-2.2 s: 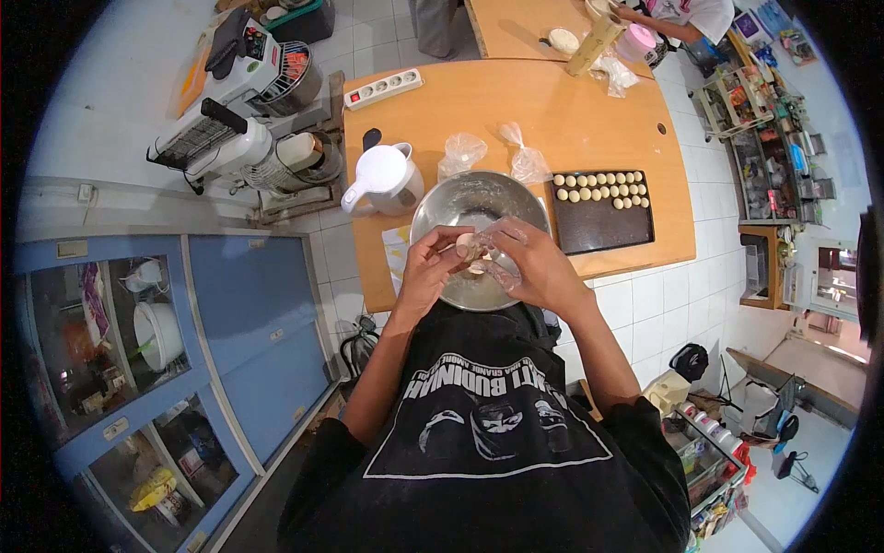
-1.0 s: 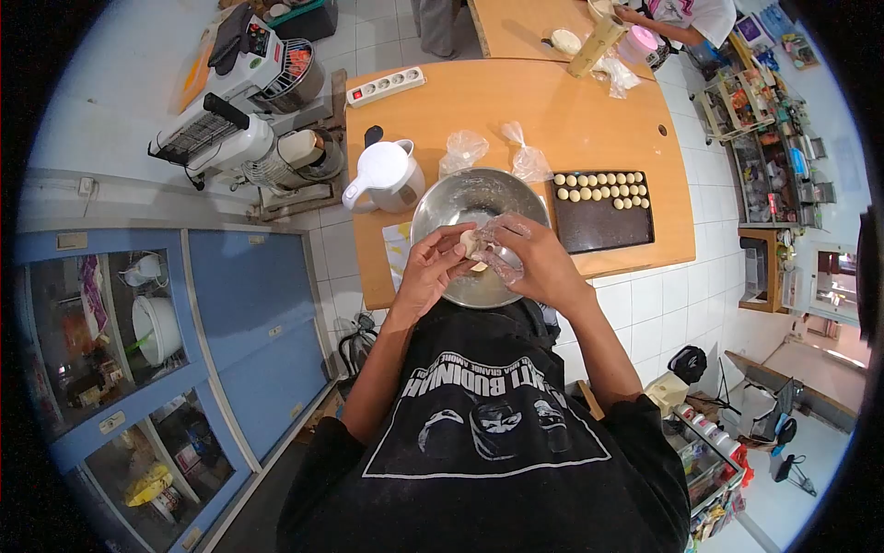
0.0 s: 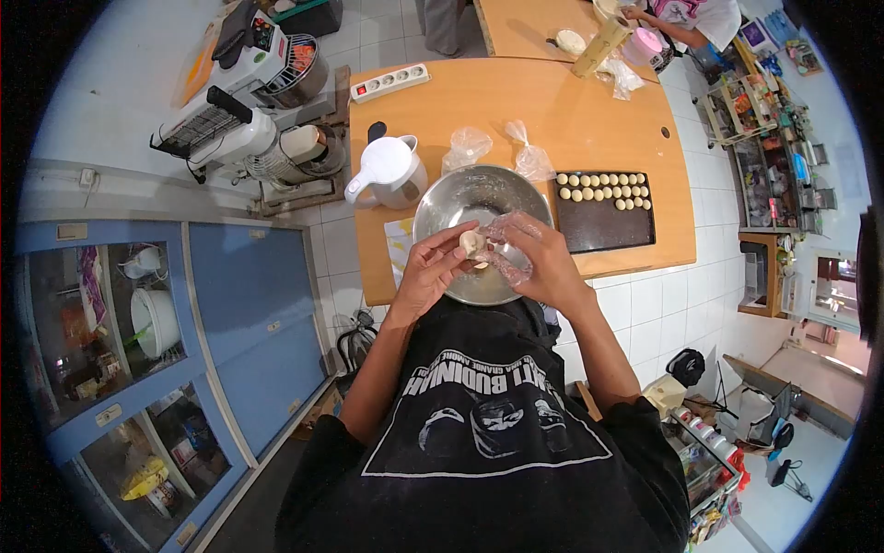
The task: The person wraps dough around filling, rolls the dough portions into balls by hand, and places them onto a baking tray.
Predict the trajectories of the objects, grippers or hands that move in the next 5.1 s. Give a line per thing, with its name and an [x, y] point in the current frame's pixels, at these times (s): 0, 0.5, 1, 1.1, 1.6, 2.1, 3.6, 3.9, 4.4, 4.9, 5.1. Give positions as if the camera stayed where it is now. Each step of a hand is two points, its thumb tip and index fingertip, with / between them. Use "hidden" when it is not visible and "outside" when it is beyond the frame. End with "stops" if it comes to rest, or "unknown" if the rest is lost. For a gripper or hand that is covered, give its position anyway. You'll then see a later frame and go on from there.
left hand: [460, 249]/[472, 223] [465, 243]/[476, 222] [461, 240]/[474, 223] [463, 243]/[479, 227] [459, 239]/[476, 230] [452, 240]/[478, 253] [468, 238]/[480, 228] [473, 239]/[472, 224] [473, 241]/[468, 224] [477, 246]/[476, 225] [470, 242]/[476, 227]

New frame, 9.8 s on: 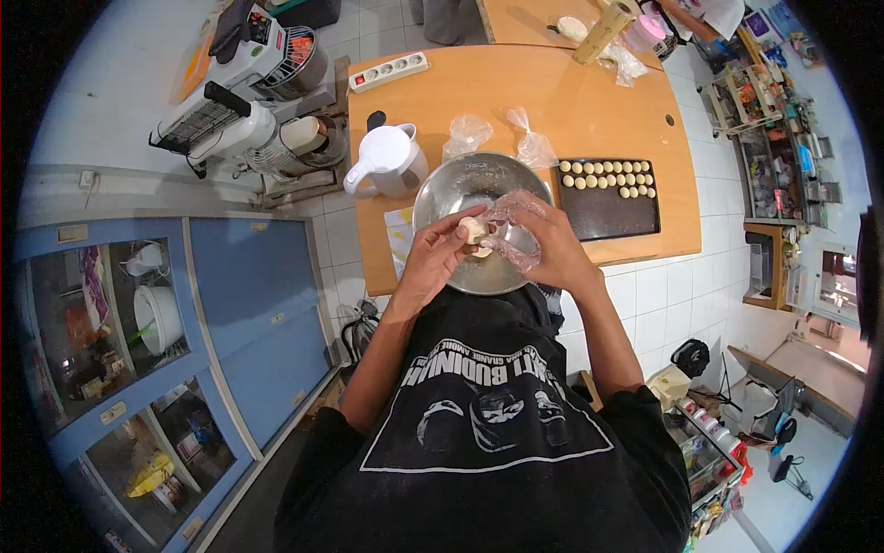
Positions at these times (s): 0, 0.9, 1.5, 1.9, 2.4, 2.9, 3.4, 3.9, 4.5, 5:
small pale dough ball: [472, 229] [479, 251] [477, 242] [477, 244] [474, 238] [474, 250] stops
left hand: [464, 226]/[481, 211] [468, 234]/[491, 229] [473, 244]/[480, 219] [478, 248]/[482, 233] [475, 240]/[477, 225] [463, 228]/[484, 242] [464, 222]/[488, 243] [469, 224]/[492, 249] [466, 228]/[480, 226] [462, 219]/[489, 238]
right hand: [498, 245]/[496, 217] [506, 251]/[494, 228] [500, 256]/[496, 227] [502, 254]/[497, 236] [501, 247]/[494, 226] stops

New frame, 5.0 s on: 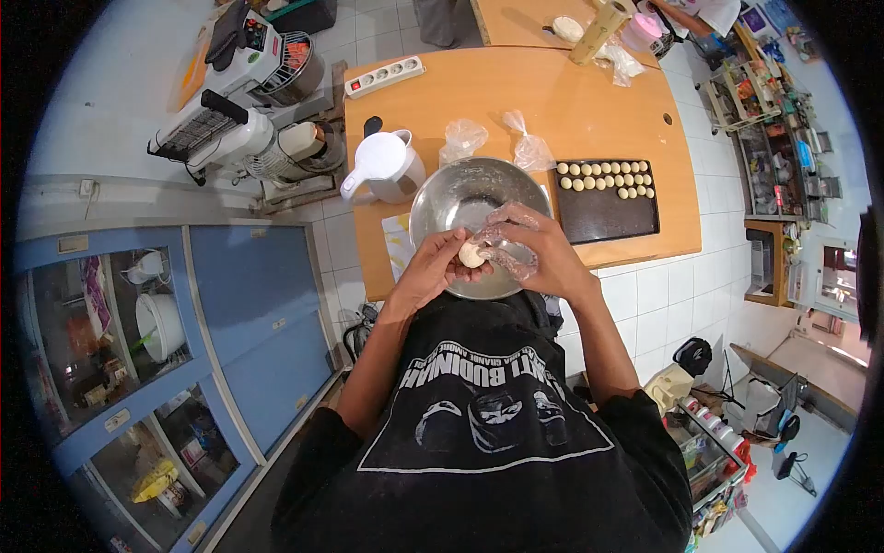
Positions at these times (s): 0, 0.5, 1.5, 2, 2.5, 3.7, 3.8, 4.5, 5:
small pale dough ball: [471, 254] [470, 248] [473, 238] [472, 235] [473, 234] [478, 236] [479, 235] [478, 243] [474, 236]
left hand: [456, 226]/[484, 245] [451, 219]/[482, 239] [456, 226]/[478, 219] [460, 228]/[482, 221] [466, 232]/[481, 217] [472, 231]/[490, 219] [468, 226]/[489, 216] [467, 228]/[489, 229] [472, 236]/[480, 218]
right hand: [496, 254]/[486, 237] [501, 256]/[488, 229] [491, 249]/[488, 225] [490, 251]/[489, 226] [493, 248]/[494, 226] [494, 238]/[496, 200] [497, 236]/[501, 203] [499, 251]/[501, 222] [499, 248]/[503, 226]

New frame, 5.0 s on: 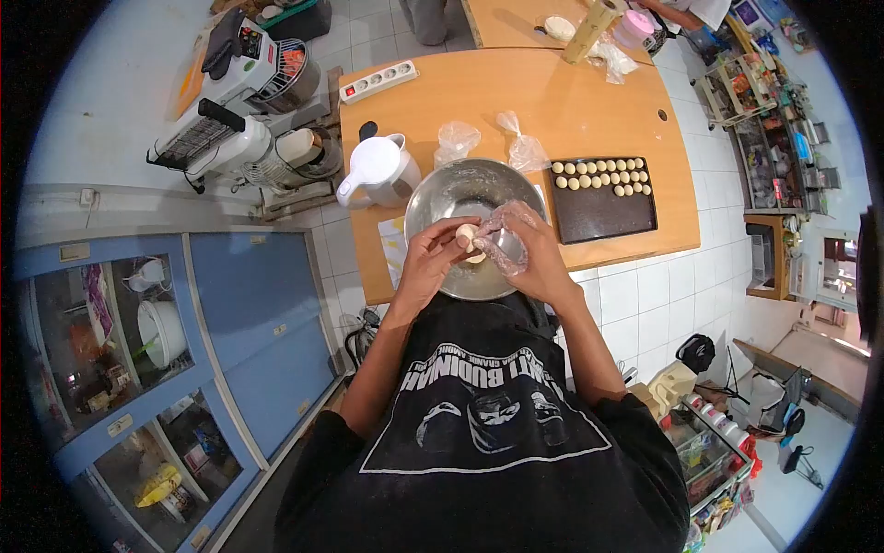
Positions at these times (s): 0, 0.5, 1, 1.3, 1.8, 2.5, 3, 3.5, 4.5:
small pale dough ball: [467, 236] [472, 252] [471, 256] [471, 253] [476, 235] [477, 240] [469, 234] [462, 219] [449, 247]
left hand: [464, 236]/[472, 219] [460, 234]/[481, 240] [456, 228]/[483, 257] [457, 229]/[482, 253] [458, 221]/[479, 221] [460, 227]/[483, 227] [460, 227]/[465, 230] [445, 217]/[453, 217] [433, 199]/[474, 192]
right hand: [492, 247]/[495, 225] [496, 257]/[488, 231] [498, 261]/[489, 237] [493, 258]/[487, 238] [488, 244]/[490, 217] [484, 250]/[479, 222] [491, 244]/[490, 231] [477, 252]/[475, 225] [472, 241]/[484, 190]

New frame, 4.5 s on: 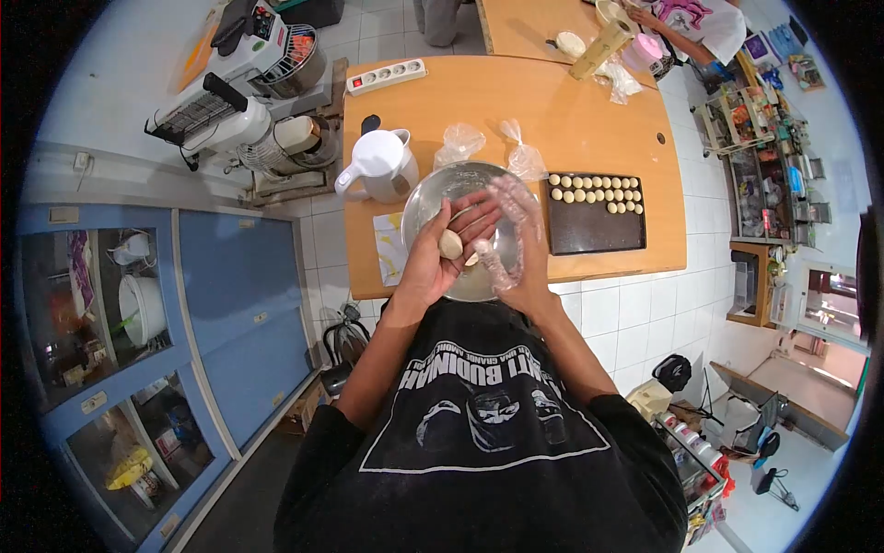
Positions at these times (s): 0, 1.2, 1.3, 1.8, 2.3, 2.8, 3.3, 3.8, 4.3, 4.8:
left hand: [440, 196]/[479, 194] [487, 219]/[497, 189] [492, 217]/[500, 191] [515, 219]/[518, 190] [489, 202]/[502, 180] [488, 198]/[500, 170] [491, 199]/[512, 184] [478, 189]/[498, 166] [506, 203]/[537, 180] [489, 191]/[512, 175]
right hand: [477, 241]/[495, 192] [484, 233]/[482, 171] [490, 225]/[496, 167] [507, 248]/[504, 200] [506, 230]/[497, 179] [485, 247]/[476, 200] [489, 229]/[483, 173] [487, 245]/[478, 196] [506, 233]/[489, 198] [499, 240]/[484, 202]

